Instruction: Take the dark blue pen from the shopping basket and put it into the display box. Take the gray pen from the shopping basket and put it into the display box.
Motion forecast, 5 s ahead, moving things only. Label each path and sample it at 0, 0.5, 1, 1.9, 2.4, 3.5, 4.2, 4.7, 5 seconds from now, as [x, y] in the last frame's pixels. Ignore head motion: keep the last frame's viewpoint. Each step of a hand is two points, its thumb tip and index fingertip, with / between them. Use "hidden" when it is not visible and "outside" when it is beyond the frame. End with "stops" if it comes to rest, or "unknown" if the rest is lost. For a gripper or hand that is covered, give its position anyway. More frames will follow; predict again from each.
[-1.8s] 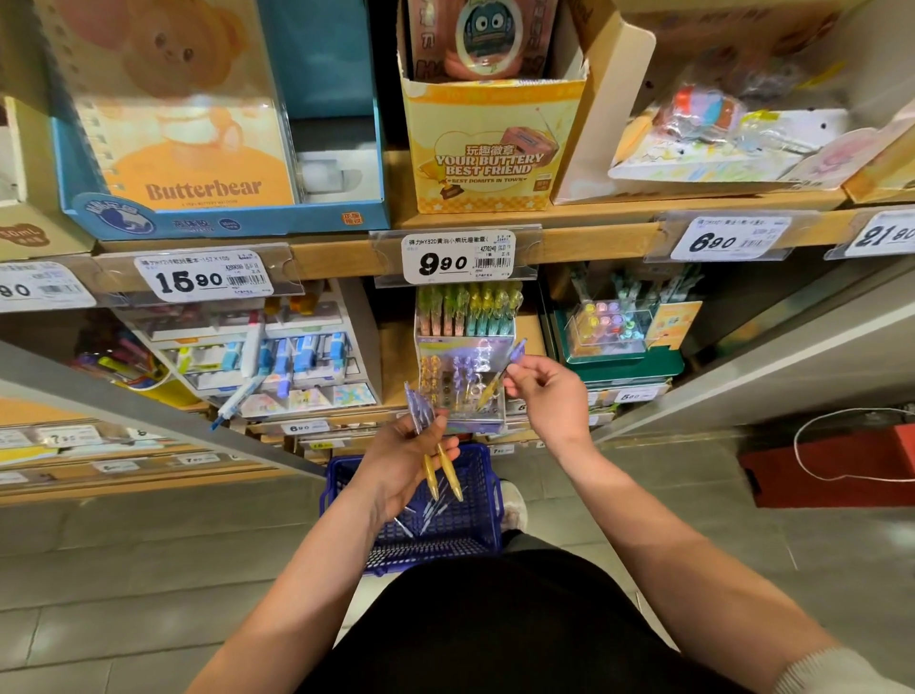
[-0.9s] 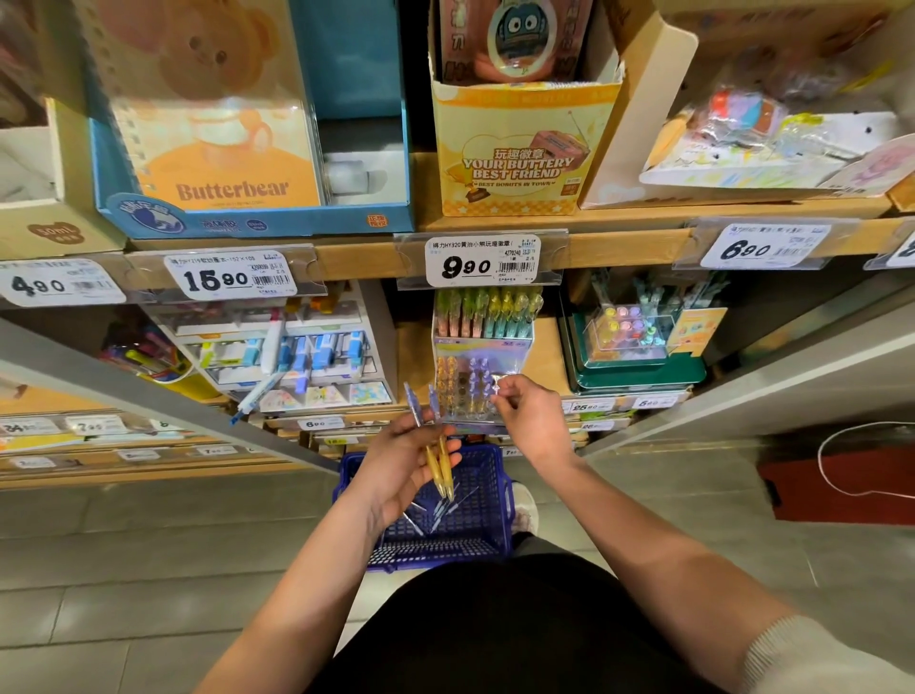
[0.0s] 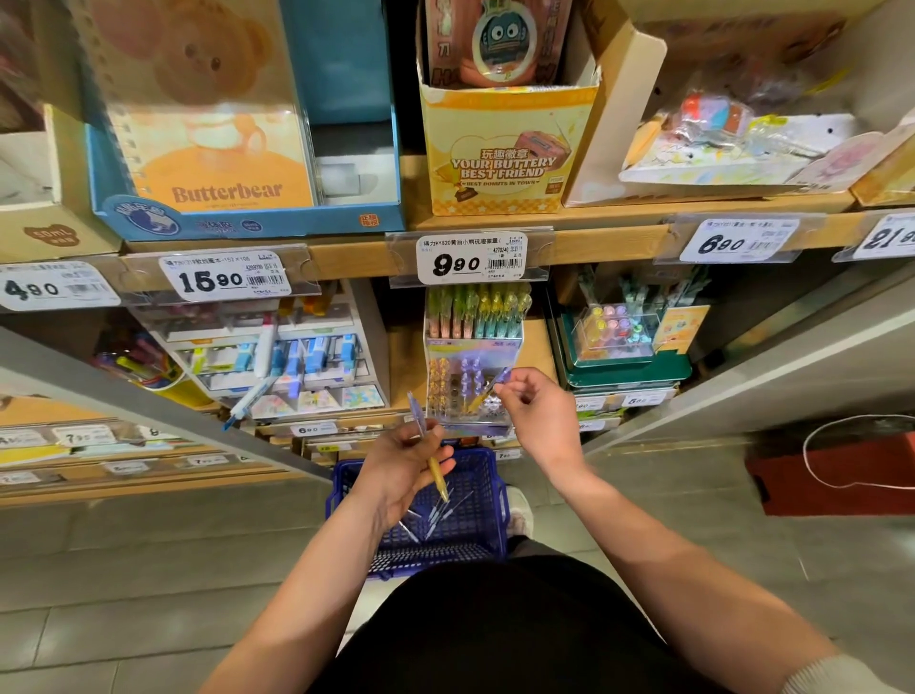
yellow-grip purple pen: [488, 391] [473, 394] [471, 402] hidden hidden hidden hidden hidden hidden
yellow-grip purple pen: [429, 449] [418, 447] [430, 447] [507, 385] [485, 397] hidden hidden hidden hidden
left hand: [439, 435]/[440, 430] [420, 435]/[427, 421] [434, 436]/[436, 423] [435, 418]/[444, 416] [424, 421]/[434, 418] [397, 433]/[416, 436] [360, 514]/[384, 519] [377, 536]/[385, 537] [371, 518]/[380, 522]
right hand: [497, 390]/[502, 383] [477, 400]/[477, 392] [477, 403]/[479, 397] [519, 381]/[525, 375] [487, 403]/[489, 394] [486, 428]/[478, 420] [457, 528]/[454, 523] [439, 558]/[439, 546] [423, 539]/[423, 532]

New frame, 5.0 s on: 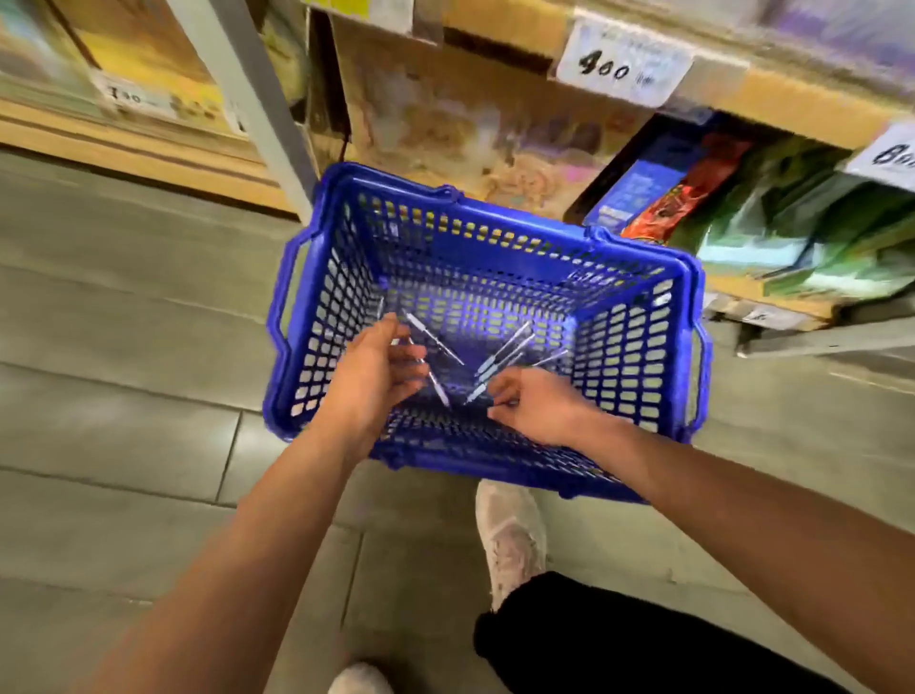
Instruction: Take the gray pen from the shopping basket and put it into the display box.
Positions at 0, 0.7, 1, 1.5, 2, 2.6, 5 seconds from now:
bunch of light blue pens: hidden hidden hidden [383, 347] [379, 345] [374, 338] [378, 323]
light blue pen: [433, 381] [428, 337] [409, 339] [389, 356] hidden hidden hidden
light blue pen: [433, 338] [433, 338] [433, 338] [432, 369] [387, 343] hidden hidden
left hand: [393, 319]/[414, 335] [404, 314]/[409, 306] [410, 329]/[420, 330] [398, 314]/[403, 318] [385, 319]/[397, 329] [382, 311]/[388, 313] [391, 306]/[395, 305]
right hand: [488, 406]/[486, 392] [437, 318]/[444, 318] [403, 305]/[405, 316] [442, 380]/[454, 382] [387, 346]/[384, 346] [406, 358]/[396, 353] unknown

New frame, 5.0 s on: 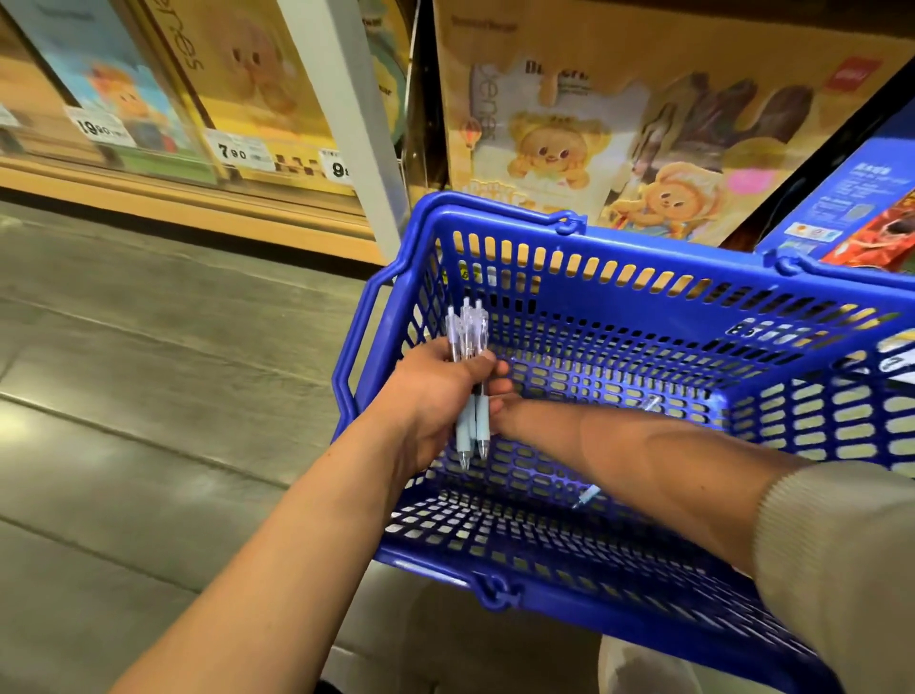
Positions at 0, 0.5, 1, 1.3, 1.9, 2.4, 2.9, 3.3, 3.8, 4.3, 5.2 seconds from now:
bunch of light blue pens: [470, 384] [494, 394] [505, 404] [506, 406] [516, 404] [508, 411] [478, 404] [492, 394] stops
light blue pen: hidden [520, 410] [532, 422] [531, 419] [543, 421] hidden hidden hidden hidden hidden hidden
light blue pen: [723, 499] [723, 499] [723, 499] [683, 493] [718, 465] [646, 519] [586, 541] hidden hidden hidden hidden
light blue pen: [589, 494] [589, 494] [589, 494] [589, 494] [589, 494] [589, 494] [589, 494] [608, 478] [606, 416] [517, 416] hidden
light blue pen: [673, 492] [673, 492] [673, 492] [673, 492] [673, 492] [673, 492] [673, 492] [673, 492] [673, 492] [673, 492] [628, 418]
left hand: [490, 360]/[493, 361] [504, 376]/[510, 374] [518, 381]/[517, 377] [526, 373]/[539, 378] [546, 382]/[549, 387] [527, 390]/[532, 397] [500, 374]/[509, 385] [525, 372]/[520, 386] [520, 378]/[527, 383] [535, 376]/[534, 392] [524, 379]/[530, 385]

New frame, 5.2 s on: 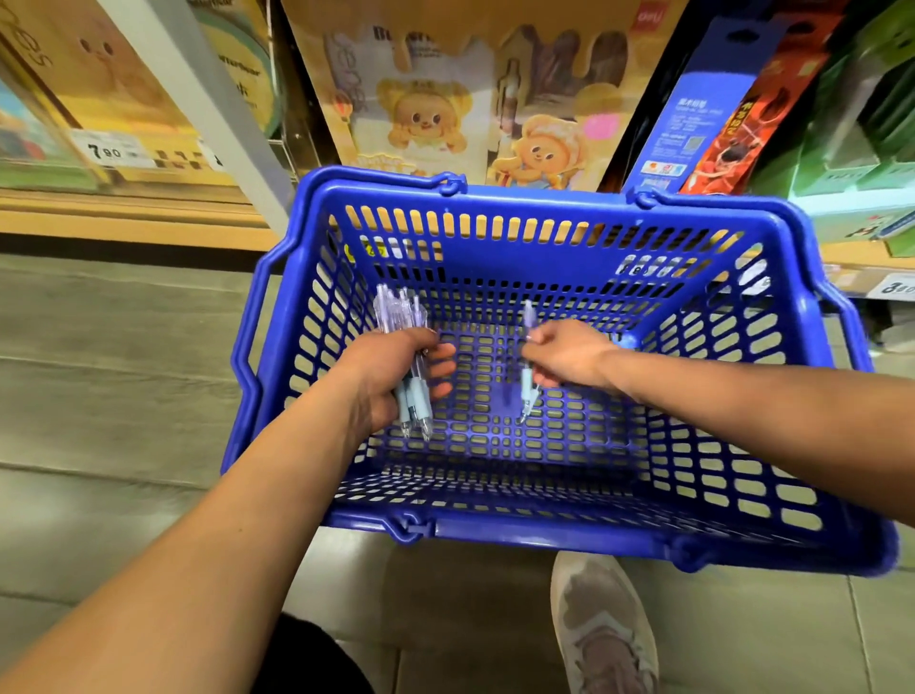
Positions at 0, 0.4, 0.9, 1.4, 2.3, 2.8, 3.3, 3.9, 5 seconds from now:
light blue pen: [528, 358] [442, 388] hidden hidden hidden hidden hidden hidden hidden
light blue pen: [528, 406] [528, 406] [541, 384] [443, 392] hidden hidden hidden hidden hidden
right hand: [509, 350]/[523, 369] [429, 361]/[434, 374] [535, 356]/[556, 376] [429, 367]/[427, 372] unknown

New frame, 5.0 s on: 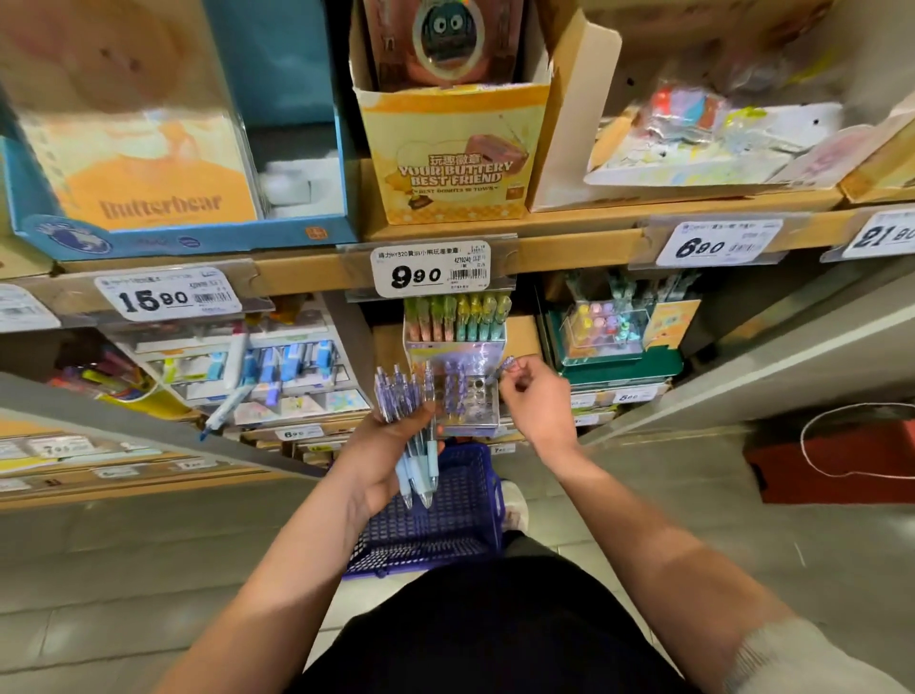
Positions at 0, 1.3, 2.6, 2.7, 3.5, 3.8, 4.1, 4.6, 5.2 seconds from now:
bunch of light blue pens: [410, 436] [417, 431] [440, 426] [436, 429] [424, 432] [424, 431] [437, 430] [437, 428] [422, 433]
light blue pen: hidden hidden [495, 393] [517, 369] [489, 379] [490, 385] hidden hidden hidden
light blue pen: [503, 372] [481, 376] hidden hidden hidden hidden hidden hidden hidden
light blue pen: hidden hidden hidden hidden hidden [441, 431] [457, 421] [517, 361] [490, 374]
left hand: [433, 410]/[430, 404] [442, 405]/[438, 402] [474, 407]/[462, 400] [466, 409]/[458, 401] [448, 416]/[443, 406] [447, 415]/[443, 406] [462, 413]/[461, 399] [461, 406]/[459, 404] [439, 406]/[447, 407]
right hand: [507, 376]/[507, 373] [481, 377]/[486, 377] [506, 372]/[508, 370] [524, 365]/[528, 368] [496, 377]/[493, 384] [497, 381]/[498, 385] [464, 384]/[464, 391] [527, 351]/[531, 350] [485, 370]/[490, 363]

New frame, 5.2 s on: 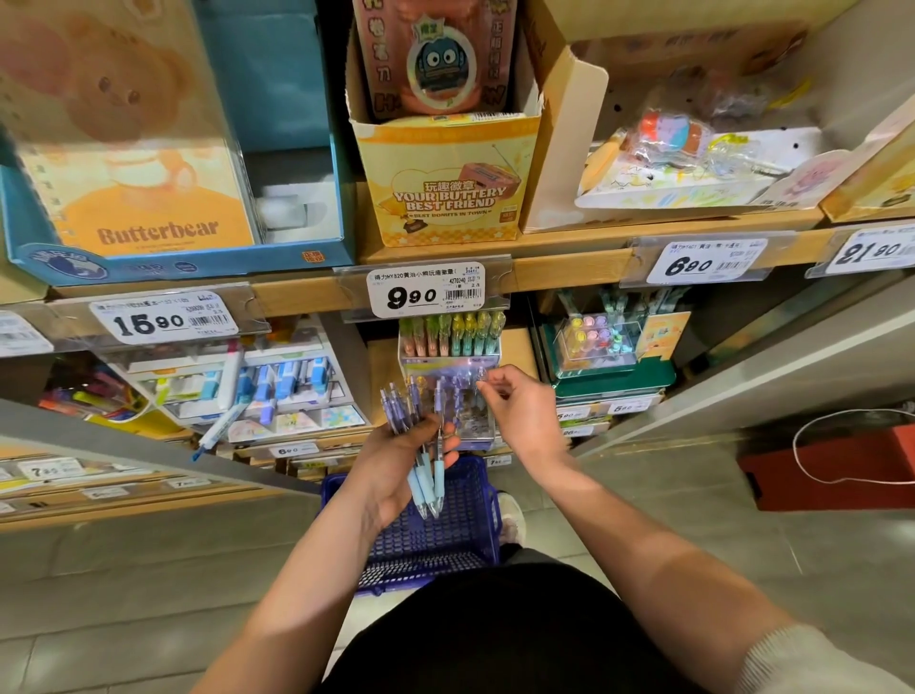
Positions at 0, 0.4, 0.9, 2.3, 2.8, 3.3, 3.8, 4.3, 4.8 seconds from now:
light blue pen: hidden hidden hidden hidden [456, 436] [471, 423] [507, 392] [487, 398] [482, 409]
light blue pen: [439, 446] [438, 442] [443, 440] [488, 398] hidden hidden hidden hidden hidden
left hand: [436, 423]/[444, 423] [433, 422]/[440, 423] [443, 420]/[447, 421] [442, 418]/[437, 416] [472, 424]/[463, 417] [461, 417]/[464, 419] [435, 419]/[446, 419] [432, 424]/[438, 425] [433, 427]/[439, 428]
right hand: [482, 385]/[486, 378] [481, 395]/[485, 398] [472, 399]/[475, 413] [489, 401]/[497, 398] [463, 396]/[466, 395] [491, 392]/[490, 383] [521, 391]/[523, 383] [491, 401]/[495, 390] [482, 414]/[487, 409]

